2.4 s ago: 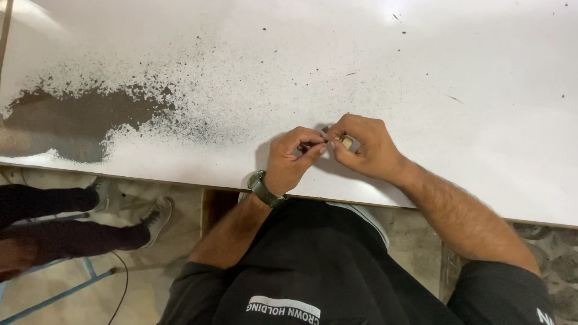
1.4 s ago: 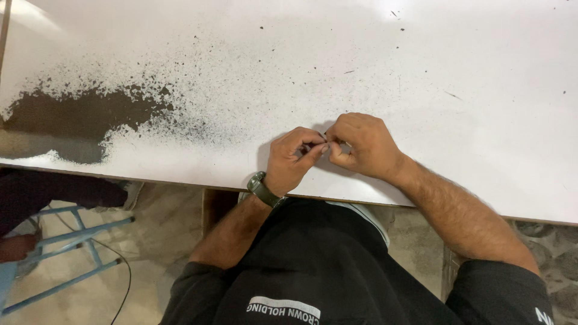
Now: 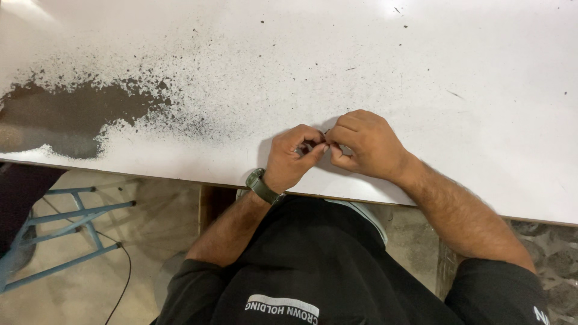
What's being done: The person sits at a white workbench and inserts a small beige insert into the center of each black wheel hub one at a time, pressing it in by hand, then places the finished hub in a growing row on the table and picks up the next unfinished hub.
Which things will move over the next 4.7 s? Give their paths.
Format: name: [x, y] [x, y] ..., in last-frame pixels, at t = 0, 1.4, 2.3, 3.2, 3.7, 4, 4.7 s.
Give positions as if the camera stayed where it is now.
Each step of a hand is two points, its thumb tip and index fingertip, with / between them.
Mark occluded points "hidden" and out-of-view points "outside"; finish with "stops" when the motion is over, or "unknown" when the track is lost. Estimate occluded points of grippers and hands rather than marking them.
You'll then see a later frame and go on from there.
small blade with beige taped grip: [329, 138] [321, 140] [320, 143] [322, 145] [328, 132] [318, 130] [312, 144]
left hand: [325, 147]/[321, 142] [315, 144]/[315, 139] [315, 148]/[315, 142] [317, 149]/[317, 146] [305, 146]/[309, 141] stops
right hand: [333, 146]/[335, 143] [326, 139]/[320, 133] [326, 141]/[319, 137] [327, 142]/[320, 140] [334, 124]/[330, 126] [326, 130]/[322, 128] [318, 143]/[318, 140]

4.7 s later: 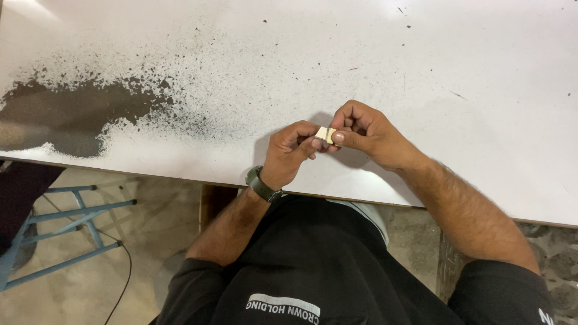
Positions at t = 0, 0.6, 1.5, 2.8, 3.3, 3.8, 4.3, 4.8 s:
small blade with beige taped grip: [329, 135] [328, 136] [329, 139] [332, 136] [340, 122] [339, 120] [344, 110] [361, 97]
left hand: [320, 138]/[326, 135] [319, 136]/[324, 136] [320, 136]/[325, 137] [319, 137]/[327, 136] [313, 139]/[315, 144] [310, 140]/[322, 148] [323, 169]/[301, 179] [224, 135]/[211, 127]
right hand: [336, 133]/[335, 131] [334, 137]/[327, 131] [334, 139]/[327, 132] [337, 132]/[330, 130] [346, 117]/[342, 112] [344, 116]/[338, 110] [343, 115]/[337, 102] [368, 84]/[378, 63]

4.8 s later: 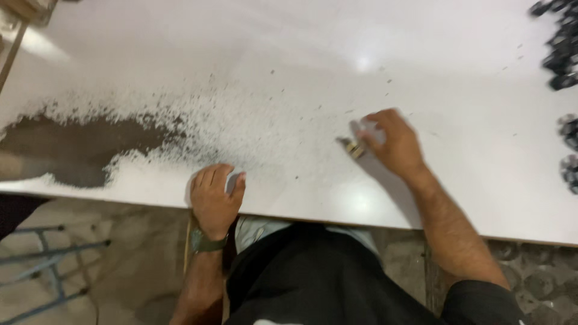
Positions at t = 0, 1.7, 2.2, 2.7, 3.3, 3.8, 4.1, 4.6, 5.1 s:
small blade with beige taped grip: [352, 147] [352, 147] [352, 147] [352, 147] [352, 147] [348, 138] [346, 133] [346, 137] [349, 137]
right hand: [360, 133]/[367, 118] [176, 181]/[188, 189] [220, 183]/[230, 188] [305, 179]/[313, 183] [357, 174]/[364, 176] [343, 144]/[348, 132] [340, 140]/[345, 127] [343, 144]/[346, 126] [346, 144]/[347, 126]

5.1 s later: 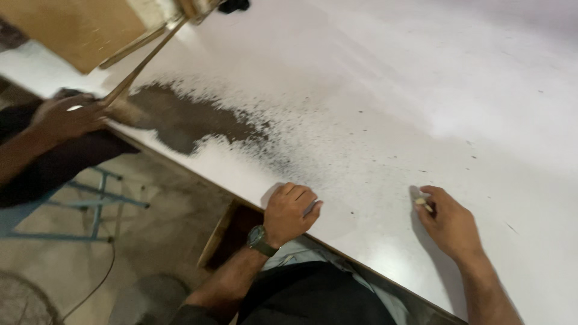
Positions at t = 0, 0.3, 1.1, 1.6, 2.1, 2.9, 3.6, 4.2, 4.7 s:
small blade with beige taped grip: [422, 202] [429, 208] [425, 247] [417, 245] [395, 233] [393, 250] [392, 250] [392, 250] [400, 249]
black wheel hub with metal center: hidden [182, 119] [340, 174] [384, 226] [381, 230] [385, 231] stops
left hand: [319, 204]/[313, 200] [312, 205]/[308, 199] [334, 199]/[333, 143] [388, 256]/[385, 196] [381, 236]/[382, 224] [380, 234]/[384, 228] [379, 234]/[379, 229] [380, 235]/[381, 228] [381, 230]/[385, 219]
right hand: [418, 208]/[424, 191] [426, 213]/[435, 197] [424, 249]/[435, 241] [423, 248]/[430, 244] [399, 237]/[407, 232] [392, 249]/[400, 239] [391, 246]/[398, 238] [391, 246]/[397, 239] [401, 246]/[408, 241]

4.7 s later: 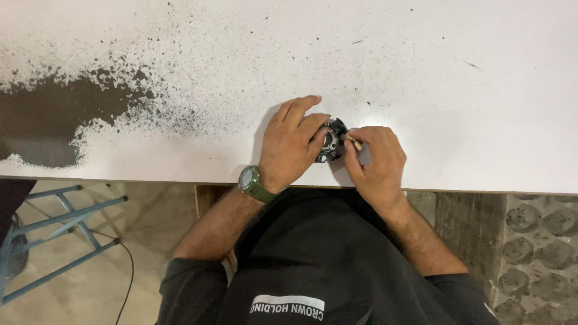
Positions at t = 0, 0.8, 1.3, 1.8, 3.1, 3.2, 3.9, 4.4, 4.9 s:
small blade with beige taped grip: [353, 141] [340, 140] [335, 145] [334, 146] [370, 137] [357, 135] [358, 135] [358, 150] [355, 151]
black wheel hub with metal center: [325, 140] [329, 143] [330, 144] [330, 144] [447, 93] stops
black wheel hub with metal center: hidden hidden [196, 51] [196, 51] [323, 132] [329, 140] [342, 143] stops
left hand: [323, 133]/[322, 119] [320, 133]/[322, 125] [321, 136]/[322, 127] [314, 141]/[316, 132] [327, 154]/[312, 119] [335, 161]/[320, 132] [334, 162]/[342, 145] [333, 144]/[333, 134] [336, 148]/[337, 139]
right hand: [349, 141]/[353, 133] [341, 149]/[344, 140] [341, 149]/[343, 141] [337, 149]/[340, 142] [371, 141]/[379, 133] [357, 139]/[364, 132] [354, 139]/[362, 129] [352, 151]/[358, 143] [349, 152]/[355, 142]

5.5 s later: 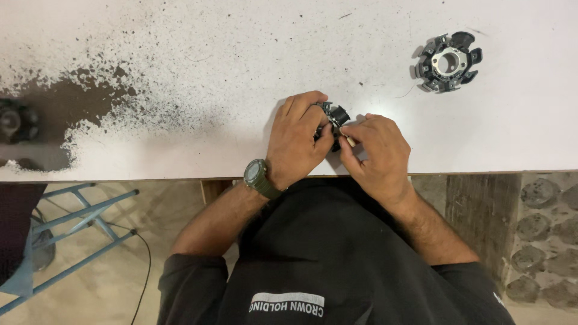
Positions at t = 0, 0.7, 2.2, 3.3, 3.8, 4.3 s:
small blade with beige taped grip: [348, 138] [352, 130] [335, 133] [421, 101] [353, 129] [342, 118]
black wheel hub with metal center: [328, 126] [325, 128] [331, 130] [407, 100] stops
black wheel hub with metal center: [13, 121] [13, 121] [13, 121] [217, 82] [325, 141] [328, 138]
left hand: [326, 128]/[323, 123] [321, 120]/[321, 106] [317, 127]/[315, 120] [247, 104]/[207, 42] [336, 150]/[322, 128] [311, 154]/[305, 139]
right hand: [341, 137]/[347, 129] [345, 131]/[350, 123] [340, 135]/[342, 130] [413, 105]/[421, 99] [346, 131]/[348, 122] [341, 124]/[344, 116]

